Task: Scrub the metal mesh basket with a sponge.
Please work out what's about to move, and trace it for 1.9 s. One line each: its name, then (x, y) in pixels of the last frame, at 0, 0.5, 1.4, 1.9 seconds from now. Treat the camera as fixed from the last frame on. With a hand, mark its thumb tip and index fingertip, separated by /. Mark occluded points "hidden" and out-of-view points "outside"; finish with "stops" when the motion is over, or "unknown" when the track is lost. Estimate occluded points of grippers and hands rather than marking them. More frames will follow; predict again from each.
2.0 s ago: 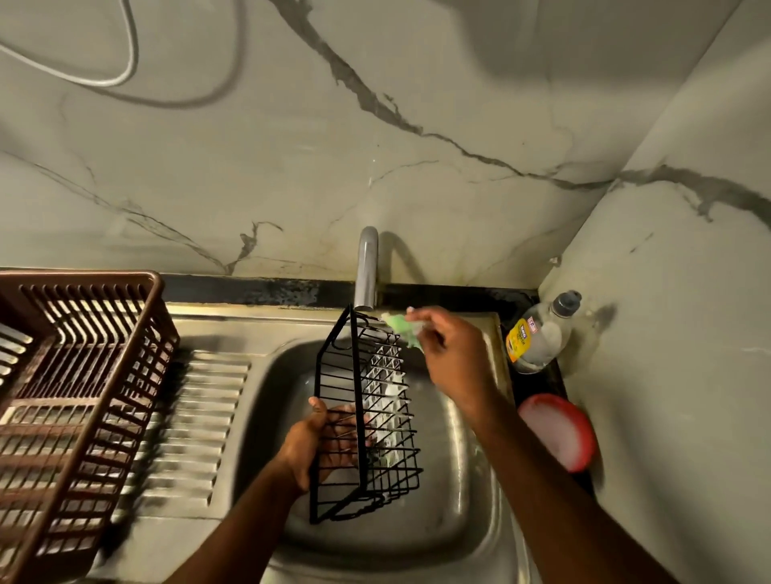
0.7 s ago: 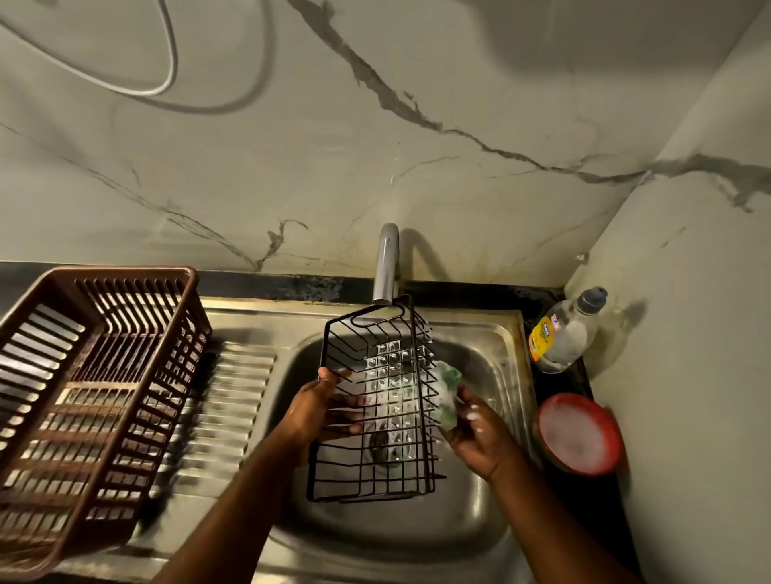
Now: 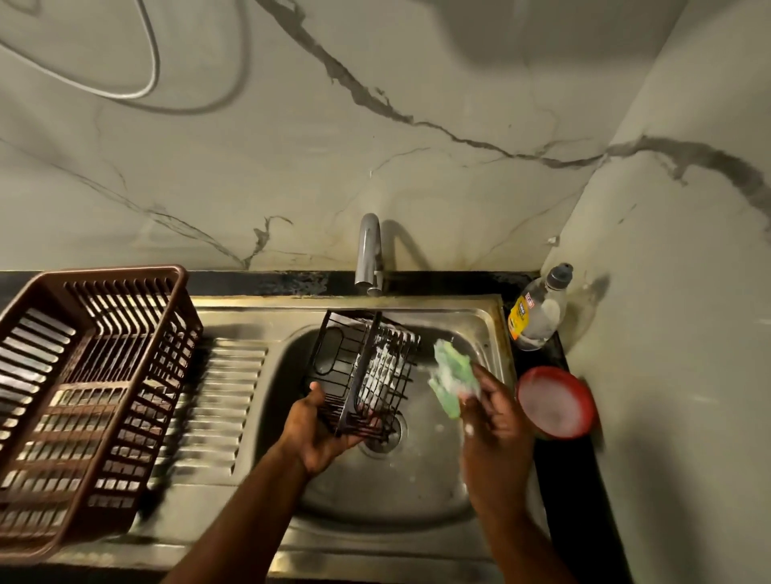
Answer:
black wire mesh basket: (361, 373) (370, 348) (361, 365) (324, 389)
green sponge: (452, 377) (366, 421) (447, 374) (335, 397)
left hand: (319, 382)/(359, 400) (340, 378)/(382, 390) (356, 406)/(375, 401) (343, 415)/(359, 426)
right hand: (462, 391)/(468, 363) (382, 450)/(365, 423) (459, 379)/(462, 359) (359, 412)/(343, 384)

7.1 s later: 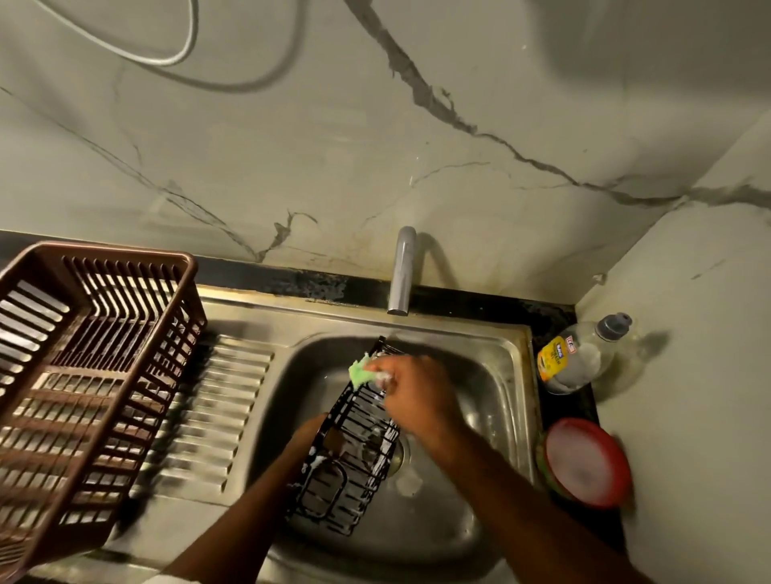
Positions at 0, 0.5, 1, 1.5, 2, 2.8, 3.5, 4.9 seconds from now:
black wire mesh basket: hidden hidden (379, 403) (393, 429) (413, 452) (396, 414) (384, 396) (370, 429)
green sponge: (366, 372) (369, 425) (372, 493) (497, 446) (377, 389) (359, 446) (379, 474) (375, 427)

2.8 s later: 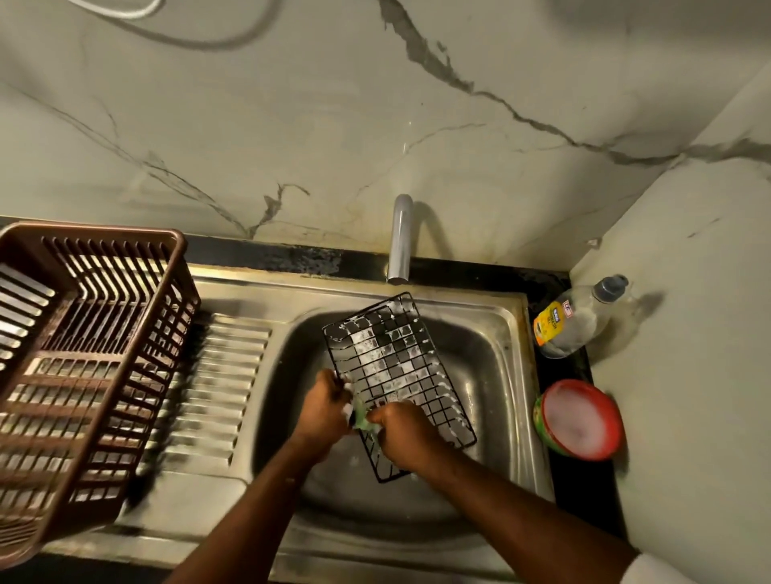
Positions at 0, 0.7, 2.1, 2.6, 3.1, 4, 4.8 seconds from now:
black wire mesh basket: (398, 383) (384, 366) (371, 398) (381, 399) (378, 413) (392, 416) (412, 415)
green sponge: (363, 415) (385, 440) (379, 397) (381, 370) (382, 343) (390, 381) (462, 428)
left hand: (347, 388)/(344, 386) (344, 367)/(335, 361) (334, 397)/(326, 386) (356, 422)/(349, 415) (354, 427)/(354, 415) (349, 416)/(344, 408) (366, 428)/(359, 409)
right hand: (376, 430)/(362, 422) (397, 423)/(400, 423) (384, 399)/(382, 396) unknown

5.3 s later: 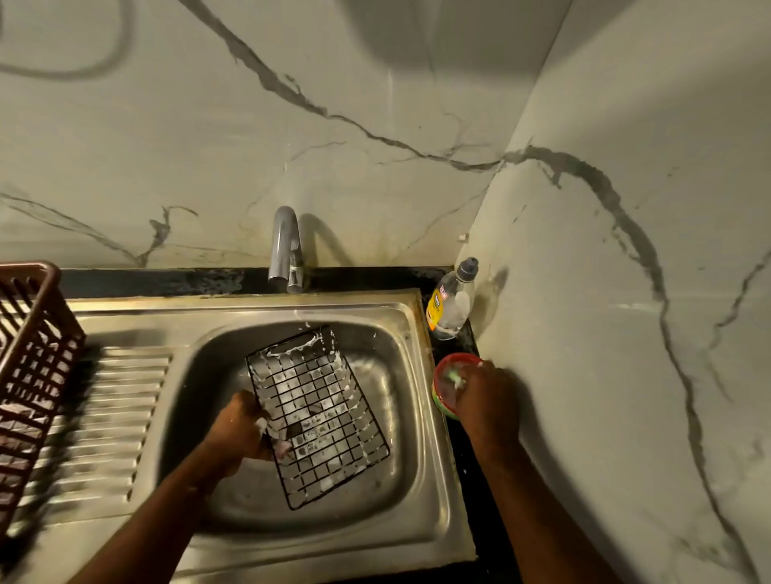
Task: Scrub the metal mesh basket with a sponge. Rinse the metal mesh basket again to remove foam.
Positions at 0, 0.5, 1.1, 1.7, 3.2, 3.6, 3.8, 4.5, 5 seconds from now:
black wire mesh basket: (317, 415) (311, 419) (304, 417) (301, 422) (290, 412) stops
chrome faucet lever: hidden hidden hidden hidden (282, 269) (280, 288) stops
left hand: (284, 435)/(265, 413) (262, 410)/(267, 404) (263, 414)/(267, 401) (259, 417)/(263, 408) (280, 272)/(282, 275) (262, 294)/(270, 296) (273, 321)/(285, 317) (309, 323)/(316, 327) (282, 338)/(290, 345)
right hand: (450, 386)/(463, 377) (361, 423)/(364, 403) (347, 438)/(347, 433) (343, 444)/(344, 439) (293, 332)/(297, 323) (292, 321)/(289, 316) (292, 327)/(290, 319) (303, 332)/(303, 323) (293, 340)/(292, 336)

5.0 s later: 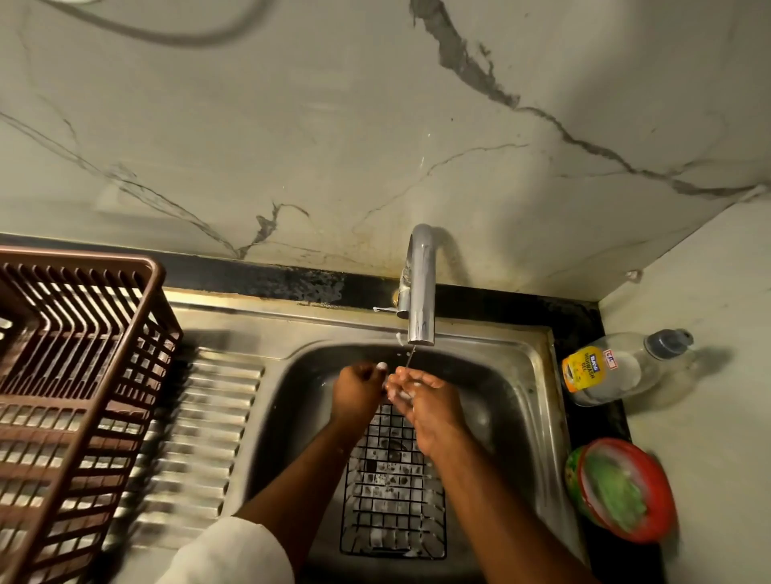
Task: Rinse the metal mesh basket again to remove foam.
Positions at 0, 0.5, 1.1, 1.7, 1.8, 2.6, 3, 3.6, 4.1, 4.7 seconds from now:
black wire mesh basket: (393, 479) (396, 472) (400, 476) (402, 474) (405, 476) (404, 483) (391, 470) (412, 466) (422, 459) (419, 465)
left hand: (381, 366)/(389, 377) (358, 400)/(360, 402) (362, 382)/(366, 374) (365, 373)/(371, 372) (367, 372)/(372, 372) (367, 379)/(371, 373) (357, 375)/(363, 371) (381, 373)/(387, 369) (396, 364)/(411, 358) (422, 343)/(422, 322)
right hand: (398, 378)/(395, 370) (403, 384)/(398, 372) (383, 339)/(381, 337) (398, 333)/(398, 323) (400, 338)/(401, 325) (398, 319)/(387, 315) (386, 310)/(388, 321) (428, 316)/(415, 325) (432, 350)/(430, 336) (438, 349)/(430, 355)

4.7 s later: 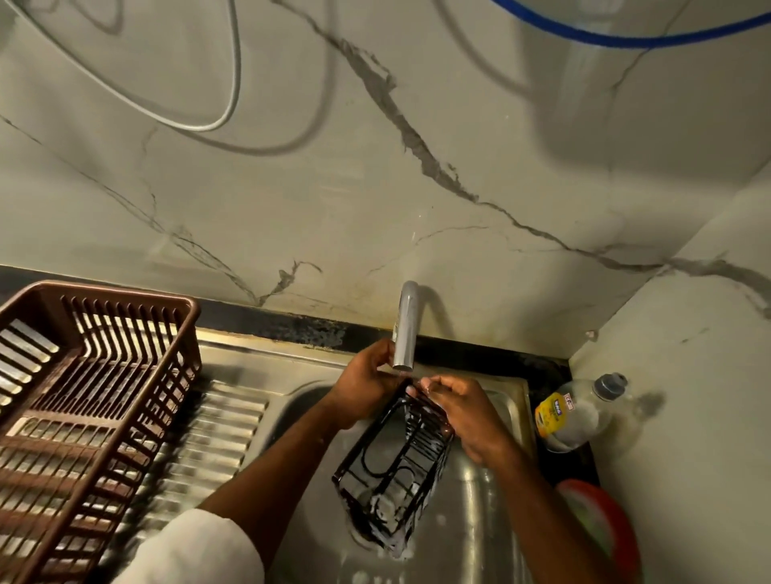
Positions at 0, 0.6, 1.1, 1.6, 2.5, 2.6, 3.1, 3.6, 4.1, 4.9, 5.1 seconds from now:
black wire mesh basket: (395, 467) (397, 447) (390, 432) (397, 435) (393, 435) (388, 433) (397, 440) (422, 453) (412, 439) (413, 433) (416, 433)
left hand: (406, 378)/(407, 360) (408, 384)/(399, 408) (429, 374)/(406, 393) (411, 370)/(404, 374) (384, 347)/(379, 377) (384, 344)/(377, 375) (392, 353)/(387, 380) (419, 375)/(420, 386) (431, 343)/(419, 360) (434, 350)/(433, 359) (421, 367)/(427, 367)
right hand: (419, 383)/(412, 388) (434, 383)/(423, 395) (424, 367)/(411, 387) (413, 364)/(414, 388) (395, 366)/(412, 363) (401, 364)/(416, 366) (397, 371)/(407, 375) (437, 363)/(444, 390) (424, 362)/(433, 390) (446, 356)/(450, 404) (450, 357)/(456, 405)

